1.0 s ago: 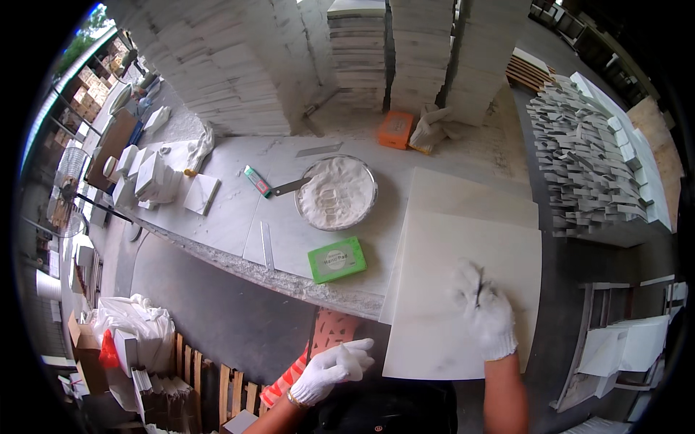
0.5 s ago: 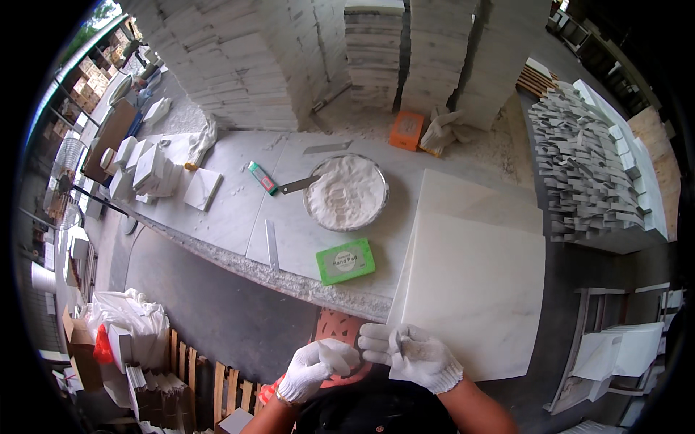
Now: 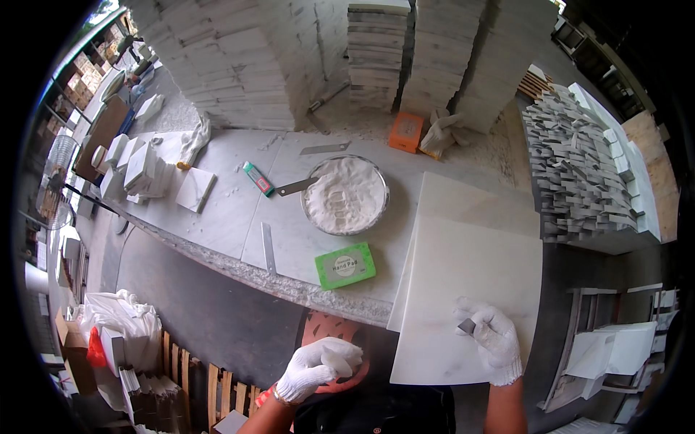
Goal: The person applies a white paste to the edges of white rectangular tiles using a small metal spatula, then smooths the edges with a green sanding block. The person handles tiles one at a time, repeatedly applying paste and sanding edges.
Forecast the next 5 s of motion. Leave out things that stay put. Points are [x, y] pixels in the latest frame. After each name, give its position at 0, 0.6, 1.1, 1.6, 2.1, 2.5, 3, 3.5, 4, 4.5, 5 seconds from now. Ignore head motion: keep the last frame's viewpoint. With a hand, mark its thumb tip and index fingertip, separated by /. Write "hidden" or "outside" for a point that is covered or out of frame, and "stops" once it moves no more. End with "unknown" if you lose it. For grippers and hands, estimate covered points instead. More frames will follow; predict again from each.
small metal spatula blade: [467, 327] [390, 330] [411, 288] [374, 223] [363, 223] [393, 235] [445, 278] [434, 282] [437, 278] [424, 284] [431, 290]
left hand: [335, 377]/[347, 366] [344, 374]/[351, 375] [337, 366]/[350, 358] [343, 355]/[354, 332] [335, 355]/[344, 332] [329, 355]/[340, 333] [340, 361]/[350, 340] [351, 367]/[357, 359] [348, 368]/[356, 352] [350, 370]/[357, 359] [365, 355]/[367, 330]
right hand: [474, 326]/[469, 327] [413, 329]/[415, 322] [431, 295]/[428, 285] [395, 227]/[387, 220] [380, 221]/[374, 218] [416, 233]/[410, 231] [465, 280]/[460, 278] [452, 287]/[448, 281] [455, 290]/[453, 277] [441, 302]/[439, 285] [448, 307]/[445, 291]

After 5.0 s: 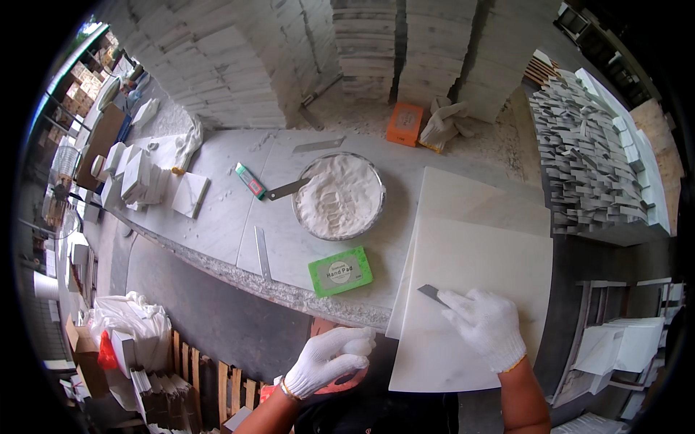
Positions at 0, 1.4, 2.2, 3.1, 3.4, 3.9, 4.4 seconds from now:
small metal spatula blade: [433, 294] [453, 306] [452, 304] [452, 304] [453, 304] [443, 318] [441, 254]
left hand: [363, 362]/[366, 335] [386, 318]/[385, 304] [389, 318]/[385, 307] [389, 315]/[385, 307] [386, 317]/[388, 303] [363, 333]/[367, 312] [360, 324]/[359, 287]
right hand: [451, 312]/[448, 295] [461, 326]/[465, 303] [464, 325]/[465, 302] [464, 325]/[464, 302] [461, 325]/[465, 302] [461, 312]/[462, 314] [456, 247]/[451, 254]

